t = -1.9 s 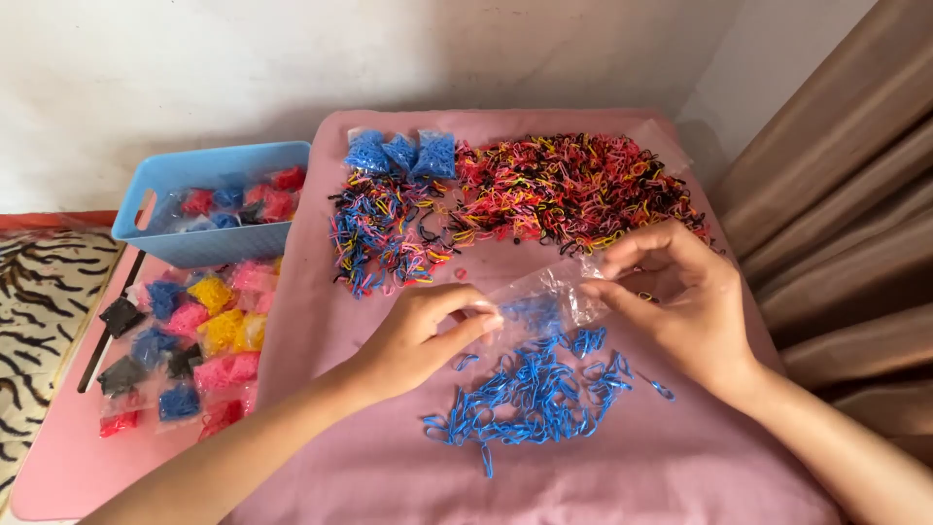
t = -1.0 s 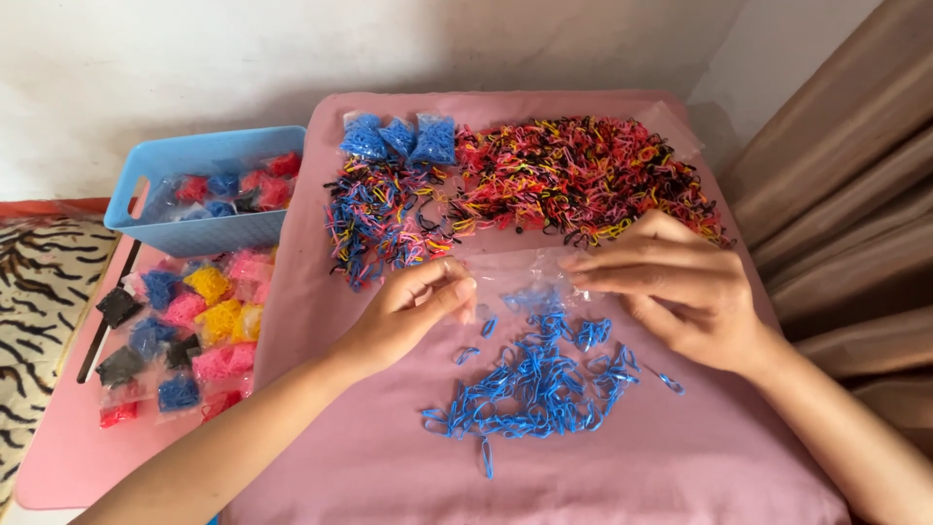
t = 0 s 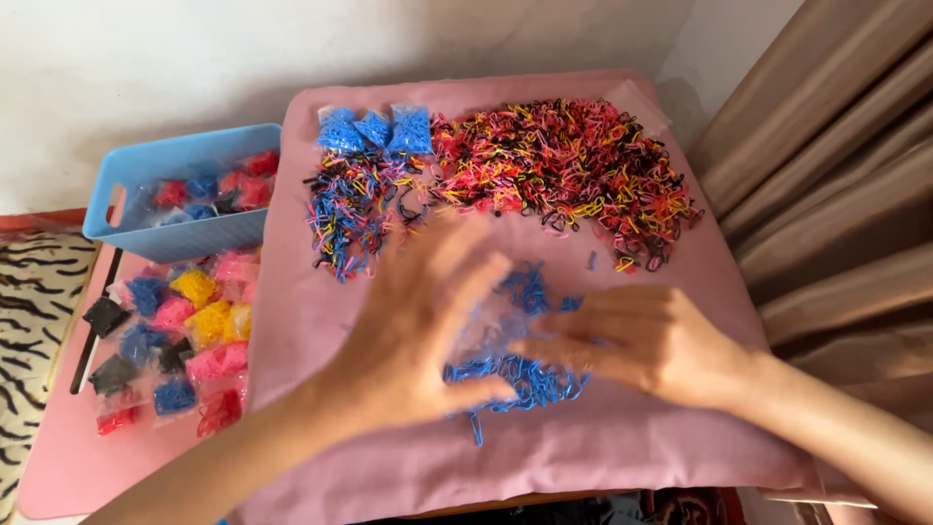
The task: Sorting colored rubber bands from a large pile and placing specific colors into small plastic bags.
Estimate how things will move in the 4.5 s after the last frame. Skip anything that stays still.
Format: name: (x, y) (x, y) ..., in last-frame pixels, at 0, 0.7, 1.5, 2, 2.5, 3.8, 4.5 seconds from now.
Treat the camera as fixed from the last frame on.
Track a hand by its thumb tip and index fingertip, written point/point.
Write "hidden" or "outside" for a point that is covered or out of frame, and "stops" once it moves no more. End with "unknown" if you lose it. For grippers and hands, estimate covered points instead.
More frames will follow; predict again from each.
small clear plastic bag: (488, 324) (454, 282) (413, 243) (398, 238) (403, 236) (479, 292) (499, 337)
bunch of blue rubber bands: (522, 372) (522, 372) (505, 348) (469, 374) (514, 339) (529, 367) (543, 361)
left hand: (515, 391)/(501, 263) (478, 301)/(475, 267) (440, 262)/(432, 220) (428, 257)/(419, 216) (430, 259)/(424, 226) (479, 315)/(481, 272) (511, 371)/(504, 317)
right hand: (571, 353)/(528, 345) (627, 368)/(616, 360) (535, 298)/(507, 274) (476, 360)/(445, 340) (485, 415)/(460, 414) (548, 432)/(512, 382) (575, 354)/(554, 327)

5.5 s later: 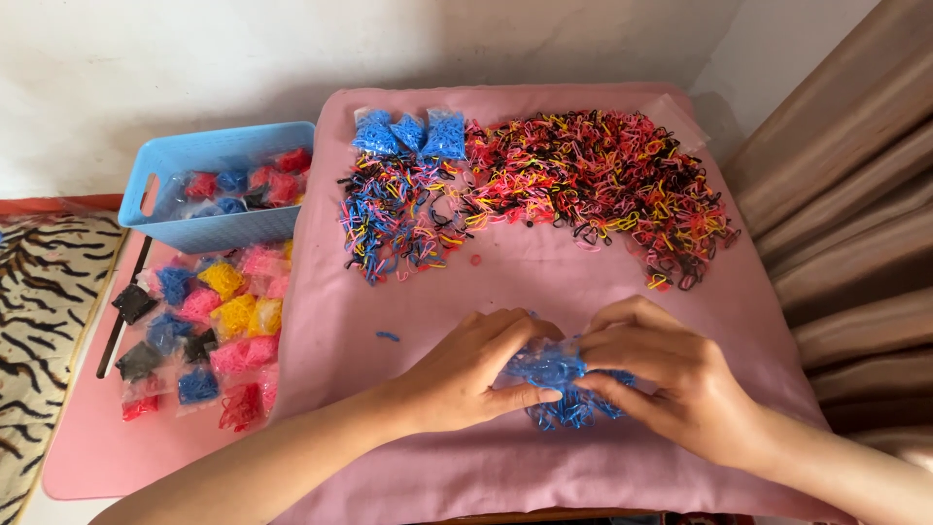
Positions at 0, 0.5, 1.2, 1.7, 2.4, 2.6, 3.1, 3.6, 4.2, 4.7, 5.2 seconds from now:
small clear plastic bag: (539, 365) (532, 376) (520, 345) (417, 281) (376, 260) (389, 261) (437, 276) (492, 298) (489, 310) (519, 332) (530, 345)
left hand: (554, 396)/(557, 347) (548, 427)/(566, 339) (544, 380)/(546, 333) (463, 288)/(443, 261) (412, 259)/(402, 229) (425, 263)/(414, 231) (466, 282)/(465, 253) (518, 315)/(515, 273) (526, 325)/(523, 289) (530, 357)/(534, 311) (518, 358)/(545, 315)
right hand: (585, 388)/(578, 362) (595, 411)/(578, 390) (564, 358)/(558, 343) (448, 337)/(451, 321) (413, 329)/(418, 311) (405, 342)/(411, 336) (531, 316)/(536, 311) (562, 325)/(540, 311) (643, 345)/(628, 339) (592, 436)/(528, 429) (606, 426)/(578, 406)

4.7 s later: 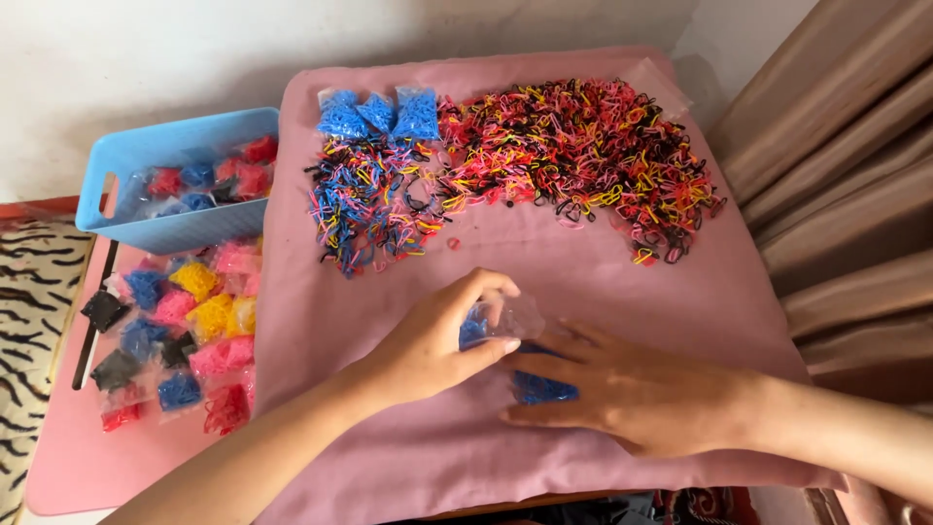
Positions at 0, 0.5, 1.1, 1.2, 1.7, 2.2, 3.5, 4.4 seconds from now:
bunch of blue rubber bands: (548, 379) (564, 373) (562, 365) (557, 358) (526, 353) (496, 336) (492, 330) (498, 340)
left hand: (511, 345)/(513, 298) (499, 347)/(525, 301) (508, 353)/(532, 296) (508, 354)/(531, 294) (506, 356)/(528, 294) (502, 358)/(528, 296) (501, 345)/(518, 284) (514, 357)/(521, 304)
right hand: (579, 423)/(512, 420) (594, 410)/(564, 391) (560, 348)/(539, 334) (552, 349)/(545, 325) (535, 348)/(525, 337) (591, 333)/(535, 283) (626, 401)/(582, 391) (530, 345)/(510, 325)

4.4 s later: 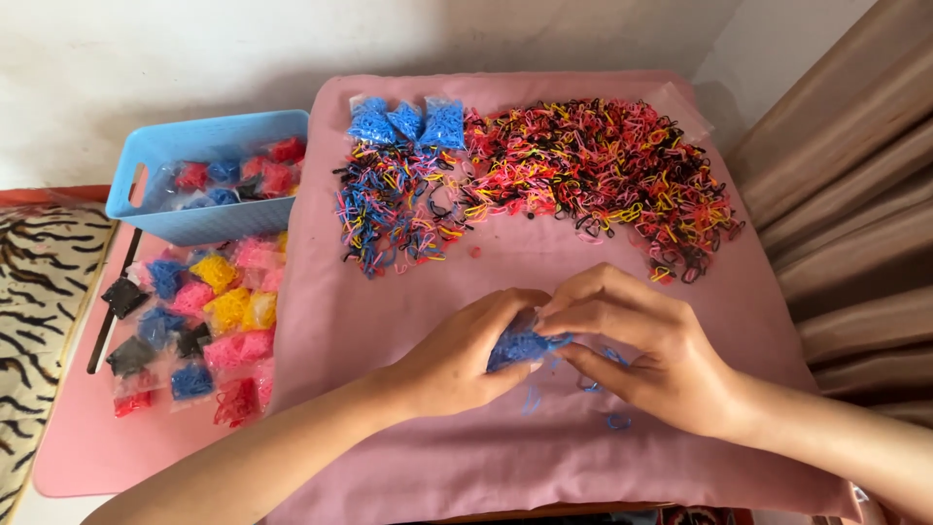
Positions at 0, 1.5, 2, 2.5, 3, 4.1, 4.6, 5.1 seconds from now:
small clear plastic bag: (519, 344) (509, 325) (514, 325) (493, 300) (488, 291) (506, 315) (507, 327) (514, 324)
bunch of blue rubber bands: (520, 347) (507, 328) (504, 329) (492, 303) (484, 297) (503, 317) (505, 330) (508, 327)
left hand: (535, 364)/(545, 313) (532, 355)/(530, 310) (531, 361)/(535, 306) (520, 321)/(515, 264) (515, 308)/(506, 259) (526, 338)/(526, 287) (530, 352)/(533, 299) (528, 346)/(533, 298)
right hand: (559, 351)/(541, 331) (616, 422)/(583, 399) (602, 334)/(591, 332) (567, 281)/(559, 270) (531, 365)/(524, 361) (638, 369)/(648, 374) (555, 330)/(544, 307) (608, 374)/(614, 365)

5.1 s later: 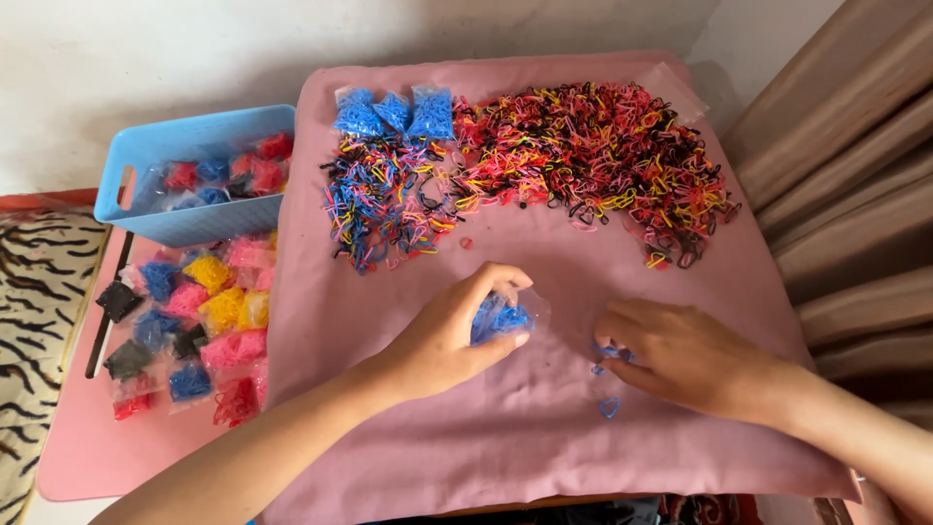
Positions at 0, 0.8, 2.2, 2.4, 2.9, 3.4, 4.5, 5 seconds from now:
small clear plastic bag: (506, 316) (508, 313) (512, 325) (504, 321) (502, 319) (536, 293) (538, 255) (547, 256)
bunch of blue rubber bands: (500, 319) (502, 318) (510, 328) (504, 323) (499, 320) (534, 295) (533, 269) (545, 267)
left hand: (521, 339)/(524, 289) (520, 337)/(525, 287) (527, 348)/(539, 300) (523, 346)/(527, 295) (514, 342)/(513, 310) (565, 317)/(560, 274) (554, 281)/(533, 220) (552, 289)/(543, 222)
right hand: (604, 363)/(610, 354) (614, 399)/(602, 397) (557, 336)/(538, 312) (610, 341)/(609, 333) (619, 367)/(621, 367) (575, 273)/(560, 267) (604, 230)/(627, 158) (569, 243)/(575, 230)

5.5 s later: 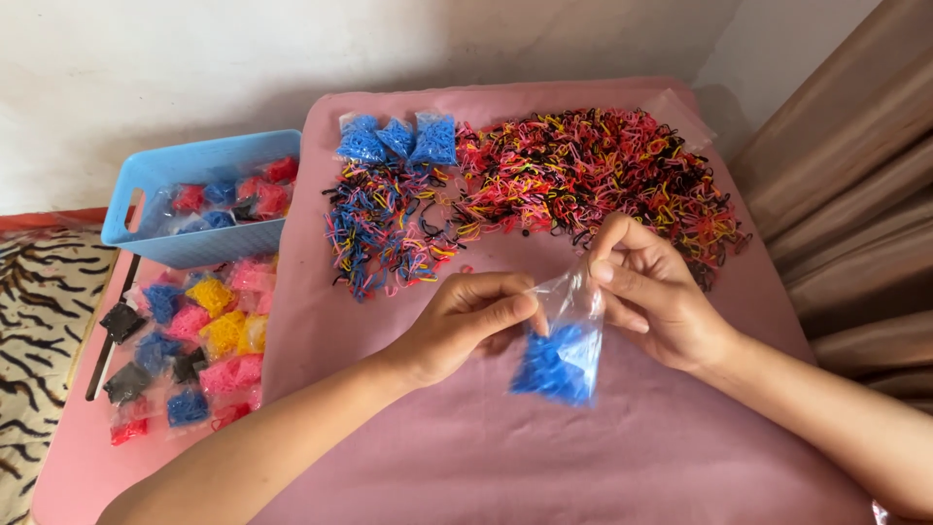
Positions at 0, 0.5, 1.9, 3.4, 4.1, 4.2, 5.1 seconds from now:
small clear plastic bag: (561, 343) (574, 342) (581, 368) (475, 116) (487, 122) (487, 122) (469, 112)
bunch of blue rubber bands: (557, 365) (576, 361) (585, 378) (478, 120) (488, 126) (488, 126) (473, 115)
left hand: (535, 291)/(547, 317) (539, 304)/(554, 319) (552, 319)/(544, 355) (462, 91)/(453, 88) (465, 144)/(445, 105) (469, 148)/(442, 103) (430, 129)/(409, 110)
right hand: (599, 267)/(600, 266) (585, 299)/(586, 331) (566, 313)/(599, 348) (546, 319)/(522, 305) (538, 322)/(526, 316) (537, 326)/(528, 322) (468, 127)/(468, 90)

